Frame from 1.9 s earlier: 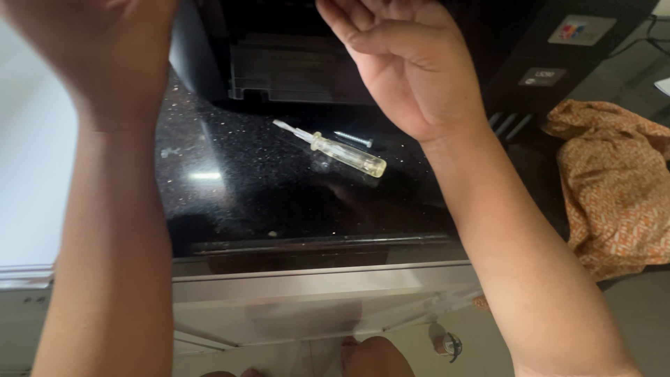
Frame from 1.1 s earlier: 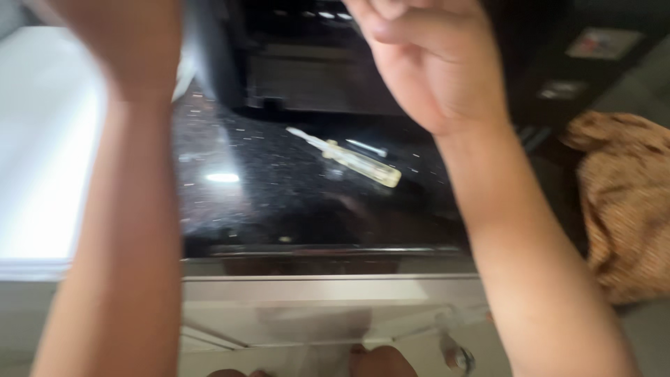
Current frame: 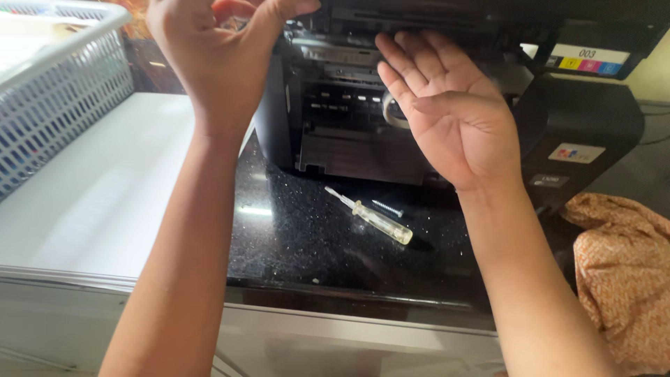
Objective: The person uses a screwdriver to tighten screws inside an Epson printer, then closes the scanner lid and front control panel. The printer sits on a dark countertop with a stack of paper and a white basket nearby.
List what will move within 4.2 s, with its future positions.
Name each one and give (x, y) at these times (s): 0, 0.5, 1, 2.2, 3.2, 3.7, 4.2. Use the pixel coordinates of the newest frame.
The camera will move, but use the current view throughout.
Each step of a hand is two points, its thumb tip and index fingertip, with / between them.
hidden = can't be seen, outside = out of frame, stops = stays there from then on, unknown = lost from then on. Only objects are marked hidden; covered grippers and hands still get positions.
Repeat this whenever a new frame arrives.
black printer scanner unit with front control panel: (471, 10) outside outside outside (453, 4) (454, 14) (454, 14)
left hand: outside outside outside (299, 10)/outside (306, 34)/outside (355, 134)/(345, 135) (369, 130)/(360, 122)
right hand: (426, 100)/(417, 34) (432, 92)/(416, 29) (431, 99)/(412, 39) (426, 99)/(412, 41) (436, 97)/(420, 55) (438, 105)/(419, 103) (428, 117)/(406, 117)

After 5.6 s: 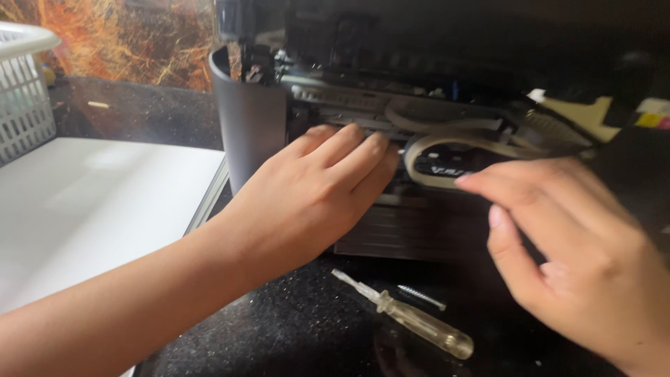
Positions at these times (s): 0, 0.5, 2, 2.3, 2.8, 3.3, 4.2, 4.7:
left hand: (357, 192)/(390, 149) (331, 188)/(361, 135) (320, 215)/(333, 177) (320, 227)/(338, 180) (362, 241)/(376, 203) (363, 248)/(367, 211) (374, 232)/(382, 203) (376, 228)/(382, 205)
right hand: (490, 205)/(470, 177) (491, 197)/(469, 151) (478, 224)/(459, 188) (493, 223)/(475, 191) (511, 229)/(493, 210) (491, 234)/(492, 213) (481, 229)/(481, 202) (481, 251)/(483, 220)

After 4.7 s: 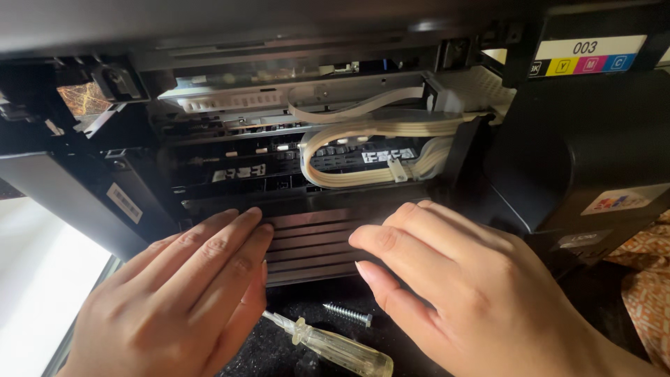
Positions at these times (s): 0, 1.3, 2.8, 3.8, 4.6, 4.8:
left hand: (258, 267)/(260, 238) (217, 289)/(214, 258) (219, 285)/(216, 254) (217, 286)/(213, 255) stops
right hand: (369, 279)/(365, 241) (344, 180)/(301, 122) (249, 136)/(196, 90) (238, 129)/(186, 81) (220, 121)/(202, 81) (233, 124)/(218, 92)

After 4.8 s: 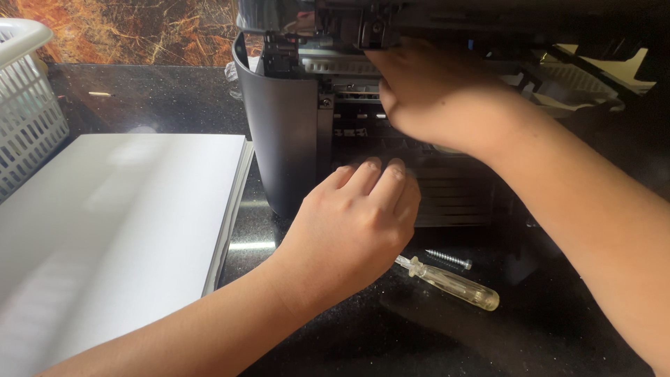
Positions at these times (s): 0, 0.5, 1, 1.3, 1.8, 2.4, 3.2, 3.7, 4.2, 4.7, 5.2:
clear-handled screwdriver: (442, 280) (442, 280) (442, 280) (442, 280) (442, 280) (442, 280) (442, 280) (437, 280) (523, 202) (485, 173) (432, 125)
left hand: (391, 212)/(398, 188) (399, 217)/(399, 200) (403, 205)/(423, 159) (398, 210)/(416, 165) (392, 211)/(408, 170) (397, 208)/(416, 164) (414, 253)/(438, 211) (413, 261)/(426, 242) (398, 229)/(410, 194) (393, 229)/(405, 190) (385, 215)/(394, 170)
right hand: (394, 88)/(374, 60) (398, 140)/(351, 121) (525, 216)/(482, 175) (496, 233)/(469, 178) (499, 266)/(479, 215) (641, 270)/(629, 241) (558, 214)/(541, 184) (443, 300)/(443, 261) (526, 229)/(529, 184) (485, 183)/(504, 156) (437, 140)/(450, 114)

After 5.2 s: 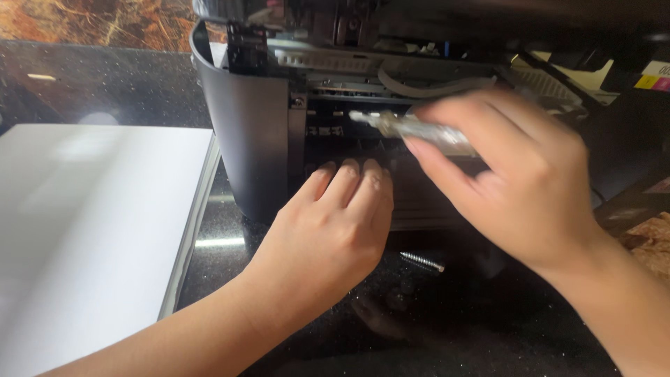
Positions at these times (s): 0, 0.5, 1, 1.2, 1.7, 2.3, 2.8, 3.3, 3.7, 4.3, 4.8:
clear-handled screwdriver: (412, 129) (380, 119) (384, 122) (386, 122) (385, 133) (384, 138) (381, 131) (394, 126) (402, 147) (419, 143) (421, 145)
left hand: (362, 221)/(372, 174) (357, 232)/(368, 174) (359, 231)/(371, 173) (360, 231)/(372, 173) (361, 227)/(373, 178) (362, 227)/(374, 173) (362, 224)/(370, 174) (353, 225)/(352, 197) (354, 224)/(349, 211) (355, 224)/(353, 210) (352, 189)/(366, 172)
right hand: (418, 145)/(432, 118) (374, 126)/(392, 112) (374, 129)/(396, 118) (383, 131)/(400, 120) (388, 146)/(400, 129) (387, 149)/(396, 131) (392, 148)/(394, 122) (398, 141)/(403, 120) (406, 156)/(412, 136) (425, 151)/(431, 132) (420, 151)/(428, 136)

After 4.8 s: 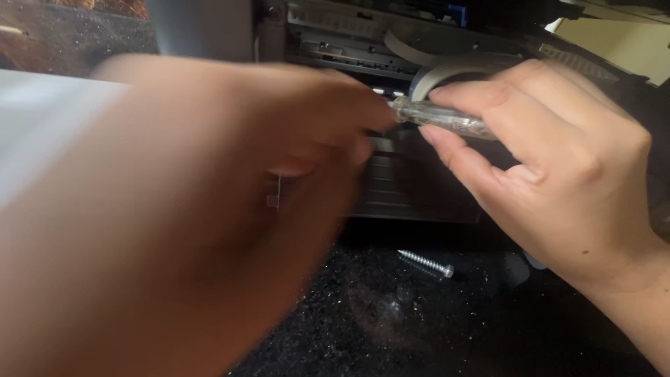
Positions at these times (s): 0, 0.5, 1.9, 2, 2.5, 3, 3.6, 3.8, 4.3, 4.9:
clear-handled screwdriver: (440, 117) (453, 114) (493, 90) (500, 90) (500, 80) (490, 99) (500, 96) (490, 99) (499, 81) (468, 47)
left hand: (333, 161)/(358, 141) (183, 122)/(226, 115) (170, 125)/(197, 111) (166, 124)/(194, 110) (160, 121)/(185, 103) (130, 84)/(157, 57) (373, 257)/(445, 144) (376, 256)/(429, 152) (338, 237)/(375, 138) (340, 238)/(355, 158)
right hand: (436, 126)/(451, 101) (454, 133)/(465, 96) (488, 114)/(508, 55) (493, 114)/(514, 56) (499, 109)/(517, 53) (483, 117)/(508, 68) (495, 116)/(527, 71) (490, 128)/(518, 85) (500, 109)/(519, 59) (503, 88)/(530, 18)

